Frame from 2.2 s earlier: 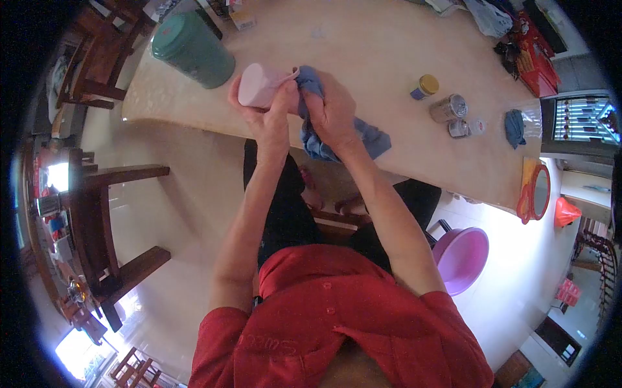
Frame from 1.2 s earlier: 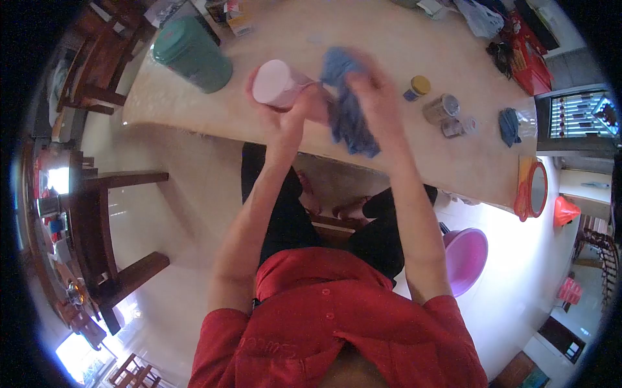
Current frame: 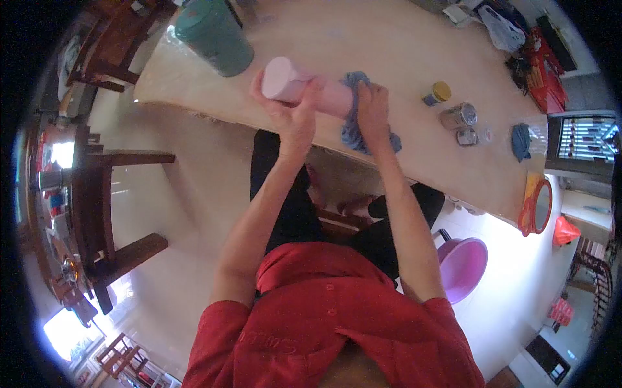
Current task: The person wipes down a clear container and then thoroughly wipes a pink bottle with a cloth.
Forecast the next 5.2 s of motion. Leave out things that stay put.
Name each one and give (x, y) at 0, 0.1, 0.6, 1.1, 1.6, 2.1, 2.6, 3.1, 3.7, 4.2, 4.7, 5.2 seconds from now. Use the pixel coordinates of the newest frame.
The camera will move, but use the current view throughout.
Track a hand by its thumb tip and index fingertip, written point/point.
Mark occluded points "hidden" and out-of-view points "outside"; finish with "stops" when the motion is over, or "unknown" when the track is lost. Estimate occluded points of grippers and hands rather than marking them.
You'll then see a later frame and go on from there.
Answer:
pink bottle: (306, 89) (310, 88) (300, 90) (339, 68) (357, 73) (345, 81) (359, 75) (351, 76) (293, 81) (296, 83) (337, 87) (359, 84)
blue wiping cloth: (358, 114) (358, 114) (361, 117) (362, 119) (395, 93) (379, 116) (368, 122) (360, 129) (351, 121) (344, 123) (354, 132) (383, 143)
left hand: (319, 82)/(262, 70) (328, 86)/(270, 68) (314, 81)/(264, 68) (366, 79)/(316, 37) (378, 92)/(345, 48) (368, 92)/(348, 54) (376, 97)/(345, 53) (375, 96)/(345, 61) (297, 69)/(277, 62) (309, 82)/(292, 65) (354, 119)/(348, 67) (383, 99)/(343, 58)
right hand: (358, 96)/(363, 86) (361, 95)/(363, 86) (367, 94)/(374, 86) (376, 94)/(374, 92) (422, 64)/(404, 55) (344, 62)/(336, 51) (381, 68)/(359, 67) (381, 83)/(370, 75) (341, 102)/(348, 85) (337, 92)/(337, 77) (369, 90)/(359, 86) (368, 103)/(359, 102)

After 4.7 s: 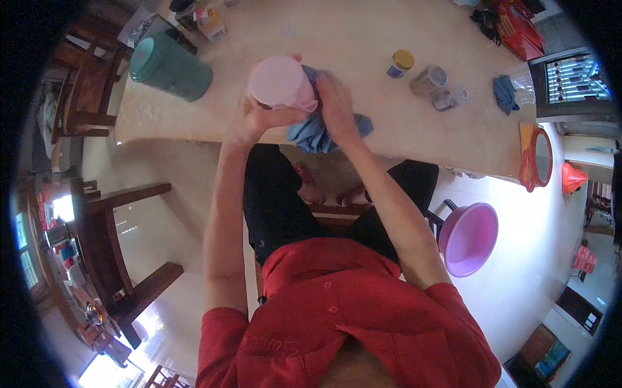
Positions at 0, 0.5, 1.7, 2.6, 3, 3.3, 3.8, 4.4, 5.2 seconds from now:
pink bottle: (282, 85) (301, 76) (289, 73) (297, 68) (261, 89) (247, 95) (269, 91) (284, 81) (306, 66)
blue wiping cloth: (316, 124) (351, 127) (300, 50) (325, 100) (320, 110) (324, 106) (325, 100) (271, 54) (328, 119)
left hand: (306, 112)/(289, 63) (329, 85)/(279, 56) (325, 77)/(292, 48) (327, 85)/(293, 47) (278, 93)/(259, 69) (233, 87)/(224, 78) (293, 97)/(266, 73) (326, 85)/(302, 52) (334, 80)/(298, 51)
right hand: (319, 79)/(311, 77) (325, 91)/(318, 93) (276, 56)/(282, 43) (332, 59)/(316, 60) (307, 77)/(302, 80) (298, 83)/(300, 75) (335, 71)/(325, 70) (275, 65)/(267, 53) (331, 80)/(321, 75)

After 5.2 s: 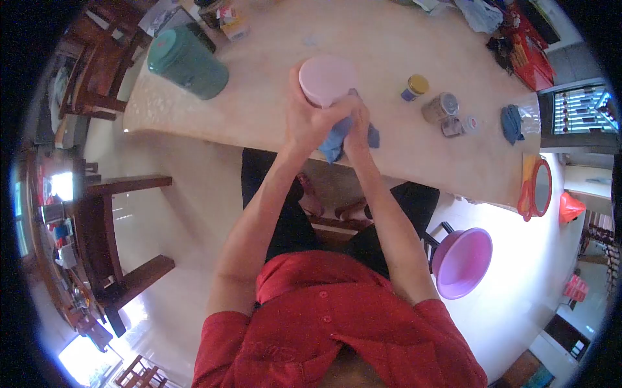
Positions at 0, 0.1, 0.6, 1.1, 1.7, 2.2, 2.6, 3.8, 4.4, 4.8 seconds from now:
pink bottle: (328, 82) (326, 83) (267, 109) (259, 109) (332, 87) (324, 84) (332, 85) (289, 91) (257, 110) (263, 108)
blue wiping cloth: (340, 136) (338, 139) (336, 125) (335, 121) (371, 107) (344, 94) (345, 136) (338, 117) (330, 127) (330, 131)
left hand: (353, 100)/(321, 66) (352, 100)/(320, 66) (264, 107)/(259, 90) (238, 101)/(232, 96) (348, 102)/(316, 68) (347, 97)/(318, 65) (358, 101)/(324, 67) (319, 98)/(268, 72) (232, 100)/(211, 101) (244, 98)/(216, 99)
right hand: (347, 97)/(337, 91) (353, 91)/(338, 90) (312, 98)/(315, 92) (304, 120)/(322, 95) (367, 92)/(378, 74) (348, 54)/(335, 50) (358, 91)/(343, 85) (323, 76)/(309, 83) (303, 110)/(313, 95) (312, 108)/(324, 97)

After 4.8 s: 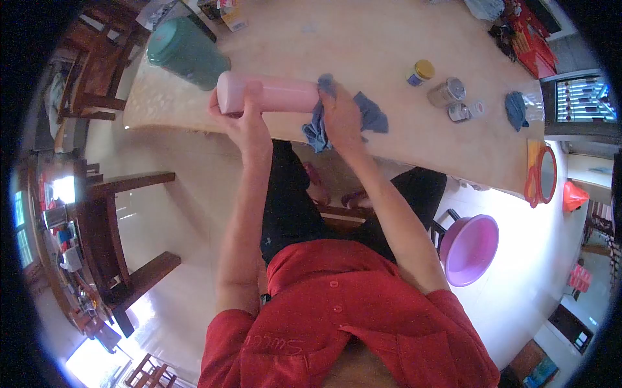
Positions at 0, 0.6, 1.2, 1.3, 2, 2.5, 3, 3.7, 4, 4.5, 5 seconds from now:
pink bottle: (269, 94) (273, 90) (262, 83) (262, 81) (288, 78) (323, 71) (332, 71) (333, 71) (342, 74) (274, 74) (263, 90)
blue wiping cloth: (338, 116) (334, 119) (330, 108) (330, 108) (334, 125) (346, 52) (359, 98) (352, 118) (347, 133) (335, 107) (323, 113)
left hand: (251, 84)/(220, 87) (269, 79)/(228, 76) (281, 70)/(234, 72) (271, 69)/(227, 73) (310, 69)/(251, 59) (358, 82)/(319, 52) (355, 87)/(315, 55) (360, 99)/(331, 51) (364, 100)/(334, 54) (293, 69)/(256, 65) (253, 85)/(238, 80)
right hand: (320, 93)/(331, 83) (314, 89)/(320, 81) (302, 91)/(306, 67) (300, 92)/(306, 66) (342, 97)/(342, 87) (350, 66)/(352, 45) (360, 47)/(340, 49) (357, 62)/(342, 52) (351, 84)/(344, 74) (316, 87)/(321, 67) (306, 80)/(312, 70)

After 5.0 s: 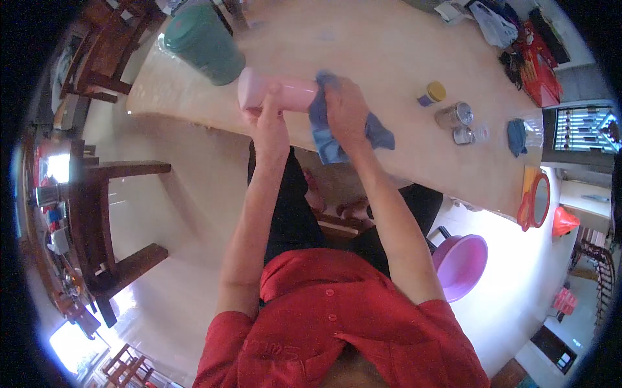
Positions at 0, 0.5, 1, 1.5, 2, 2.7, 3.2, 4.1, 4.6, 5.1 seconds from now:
pink bottle: (280, 93) (307, 76) (271, 73) (297, 75) (314, 75) (340, 65) (359, 58) (366, 65) (358, 71) (365, 65)
blue wiping cloth: (335, 124) (346, 121) (347, 119) (342, 116) (345, 127) (375, 47) (379, 106) (370, 115) (387, 102) (384, 87)
left hand: (272, 87)/(254, 79) (322, 88)/(299, 55) (288, 64)/(270, 62) (291, 62)/(267, 60) (328, 65)/(290, 55) (376, 72)/(354, 50) (382, 72)/(361, 42) (389, 88)/(362, 46) (380, 94)/(369, 64) (383, 83)/(363, 48)
right hand: (324, 89)/(329, 80) (349, 85)/(342, 74) (307, 66)/(311, 61) (347, 80)/(344, 76) (360, 107)/(366, 96) (375, 68)/(386, 43) (370, 41)/(373, 32) (394, 83)/(375, 82) (367, 58)/(360, 39) (404, 50)/(376, 53)

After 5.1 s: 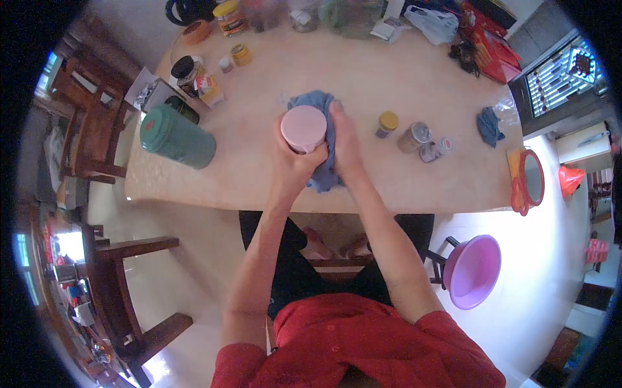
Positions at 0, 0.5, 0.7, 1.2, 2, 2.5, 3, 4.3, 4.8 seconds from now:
pink bottle: (303, 130) (306, 136) (306, 148) (302, 152) (308, 142) (311, 136) (304, 140) (257, 161) (265, 164)
blue wiping cloth: (327, 144) (325, 171) (339, 158) (327, 164) (324, 182) (332, 174) (322, 154) (322, 164) (322, 167)
left hand: (324, 141)/(298, 114) (330, 150)/(301, 121) (331, 162)/(300, 126) (321, 162)/(312, 140) (334, 153)/(300, 123) (342, 146)/(291, 115) (330, 151)/(305, 118) (278, 157)/(240, 145) (257, 174)/(217, 154)
right hand: (334, 103)/(312, 113) (341, 137)/(327, 141) (355, 130)/(335, 126) (299, 149)/(290, 135) (331, 151)/(330, 148) (348, 149)/(346, 144) (311, 125)/(306, 112) (287, 144)/(282, 135) (310, 147)/(312, 140)

